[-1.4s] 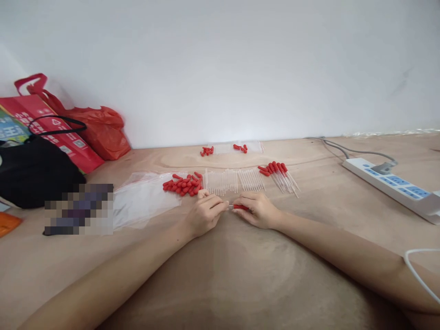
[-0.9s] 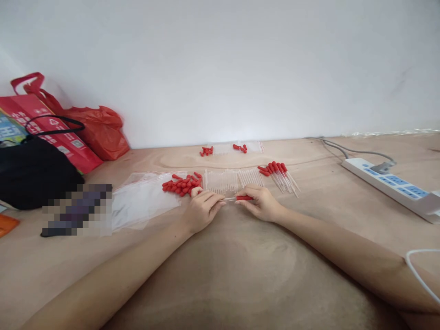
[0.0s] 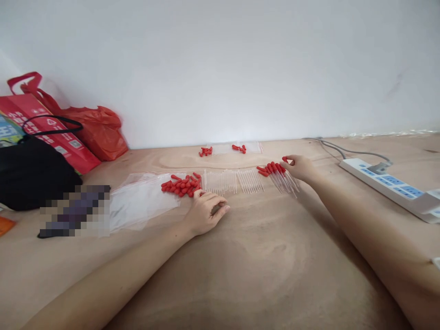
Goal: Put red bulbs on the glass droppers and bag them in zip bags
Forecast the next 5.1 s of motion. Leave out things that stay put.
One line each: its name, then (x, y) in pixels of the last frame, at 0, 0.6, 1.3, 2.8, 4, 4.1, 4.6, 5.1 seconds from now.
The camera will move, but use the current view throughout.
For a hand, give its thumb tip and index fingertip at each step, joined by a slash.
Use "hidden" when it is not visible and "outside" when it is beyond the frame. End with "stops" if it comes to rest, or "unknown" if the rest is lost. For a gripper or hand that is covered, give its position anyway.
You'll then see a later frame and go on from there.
glass dropper with red bulb: (289, 168) (283, 176) hidden hidden hidden hidden hidden hidden
red rubber bulb: hidden hidden (259, 173) (238, 196) (240, 206) (240, 206) (240, 201) (262, 158)
glass dropper tube: hidden hidden hidden (222, 198) (228, 205) (228, 205) (228, 202) (242, 176)
left hand: (228, 207)/(227, 207) (223, 202)/(222, 202) (203, 186)/(197, 184) (219, 199)/(222, 199) (219, 205)/(229, 207) (221, 206)/(229, 208) (225, 204)/(229, 205) (223, 199)/(224, 191)
right hand: (282, 162)/(284, 160) (271, 166)/(274, 166) (256, 176)/(258, 177) (243, 200)/(234, 198) (237, 211)/(234, 210) (237, 211)/(233, 210) (235, 207)/(232, 204) (261, 160)/(257, 158)

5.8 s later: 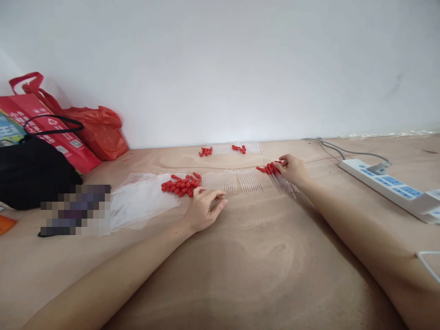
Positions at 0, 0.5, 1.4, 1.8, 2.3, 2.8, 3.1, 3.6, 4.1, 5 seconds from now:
red rubber bulb: (261, 170) (262, 170) (238, 199) (239, 199) (240, 193) (237, 199) (236, 201) (236, 206) (237, 200) (240, 205)
glass dropper tube: hidden hidden hidden (207, 181) (220, 194) (223, 200) (224, 204) (226, 207) (227, 201) (228, 205)
left hand: (225, 202)/(226, 196) (205, 191)/(203, 182) (207, 178)/(200, 180) (209, 176)/(203, 179) (219, 194)/(219, 195) (220, 201)/(224, 202) (221, 202)/(224, 205) (223, 205)/(227, 208) (225, 202)/(228, 203) (225, 205)/(225, 208)
right hand: (276, 163)/(279, 161) (261, 170)/(262, 170) (240, 203)/(241, 202) (240, 202)/(240, 202) (244, 196)/(234, 192) (240, 202)/(229, 201) (237, 205)/(230, 205) (236, 211)/(230, 211) (235, 205)/(231, 204) (236, 210)/(233, 208)

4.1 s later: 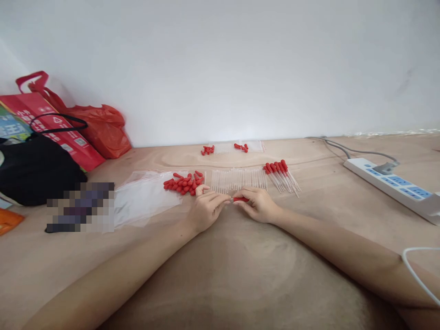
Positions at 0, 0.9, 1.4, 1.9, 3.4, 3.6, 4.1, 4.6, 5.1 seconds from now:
red rubber bulb: (239, 199) (242, 204) (240, 202) (274, 147) hidden hidden hidden hidden hidden
glass dropper tube: (228, 200) (230, 203) (229, 202) (269, 171) hidden hidden hidden hidden hidden
red rubber bulb: hidden hidden hidden hidden hidden hidden (192, 187) (222, 209) (221, 207)
glass dropper tube: hidden hidden hidden hidden (261, 179) (261, 179) (251, 181) (233, 204) (233, 204)
left hand: (227, 200)/(230, 202) (226, 204)/(227, 207) (227, 203)/(227, 206) (213, 188)/(214, 184) (200, 188)/(197, 189) (200, 188)/(197, 190) (196, 187)/(197, 188) (217, 209)/(223, 205) (221, 206)/(219, 207)
right hand: (237, 203)/(233, 202) (238, 209)/(234, 206) (239, 206)/(232, 206) (270, 153)/(272, 138) (262, 180)/(266, 184) (263, 180)/(266, 185) (249, 180)/(251, 185) (242, 207)/(243, 201) (234, 203)/(240, 204)

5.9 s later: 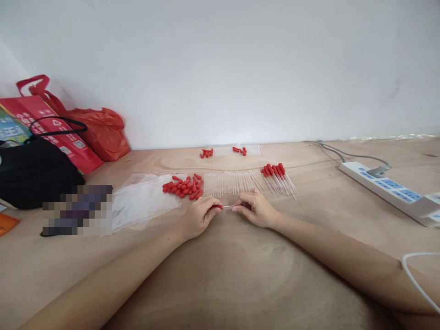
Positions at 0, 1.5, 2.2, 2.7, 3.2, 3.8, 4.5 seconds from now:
red rubber bulb: (218, 207) (220, 212) (259, 166) (257, 168) (259, 170) stops
glass dropper tube: (230, 207) (231, 211) (269, 179) (266, 180) (267, 182) hidden hidden
left hand: (220, 207)/(222, 211) (224, 213)/(225, 215) (217, 205)/(218, 191) (217, 205)/(220, 195) (217, 205)/(220, 197) (218, 206)/(220, 199) (205, 196)/(199, 193)
right hand: (233, 210)/(238, 211) (229, 210)/(237, 222) (266, 174)/(268, 181) (265, 175)/(265, 181) (269, 172)/(265, 178) (267, 178)/(263, 176) (264, 182)/(263, 184)

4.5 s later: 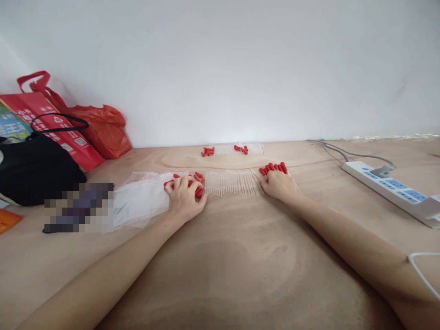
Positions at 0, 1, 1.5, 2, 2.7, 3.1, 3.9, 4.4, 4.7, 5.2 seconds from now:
red rubber bulb: (199, 192) (222, 206) (221, 200) (221, 204) (223, 211) (223, 212) (255, 165) (261, 170) stops
glass dropper tube: (261, 182) (237, 198) (233, 202) (233, 205) (233, 211) (233, 211) (264, 176) (269, 182) hidden hidden
left hand: (206, 194)/(201, 191) (224, 207)/(229, 207) (223, 202)/(226, 202) (224, 205)/(226, 207) (228, 212)/(227, 215) (228, 213)/(227, 216) (218, 202)/(216, 182) (217, 203)/(218, 188) (213, 199)/(209, 188) (202, 193)/(198, 192)
right hand: (266, 181)/(265, 183) (241, 203)/(238, 203) (240, 207)/(235, 204) (240, 207)/(234, 206) (238, 210)/(237, 214) (232, 211)/(235, 218) (264, 176)/(264, 183) (267, 175)/(270, 178) (263, 175)/(267, 177) (262, 175)/(263, 178)

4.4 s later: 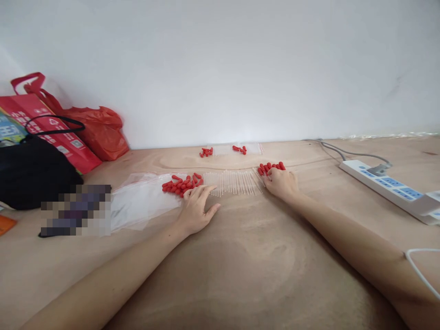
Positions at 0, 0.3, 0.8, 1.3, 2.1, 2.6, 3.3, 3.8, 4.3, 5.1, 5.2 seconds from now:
red rubber bulb: hidden hidden (197, 193) (206, 197) (217, 204) (219, 204) (219, 211) (220, 212) (234, 173) (279, 168) (279, 168)
glass dropper tube: hidden hidden (256, 181) (242, 190) (235, 202) (232, 204) (232, 209) (231, 211) (248, 181) (286, 180) (286, 180)
left hand: (216, 204)/(217, 188) (212, 200)/(208, 189) (201, 194)/(197, 193) (204, 198)/(204, 199) (218, 205)/(218, 205) (221, 205)/(223, 206) (224, 211)/(223, 214) (226, 213)/(225, 215) (216, 202)/(215, 187) (218, 207)/(220, 200) (218, 207)/(219, 201)
right hand: (265, 175)/(269, 178) (262, 175)/(265, 177) (260, 175)/(261, 178) (249, 194)/(252, 194) (240, 201)/(242, 203) (237, 204)/(238, 205) (237, 207)/(238, 210) (232, 208)/(233, 216) (250, 183)/(249, 187) (274, 174)/(275, 175) (274, 174)/(277, 175)

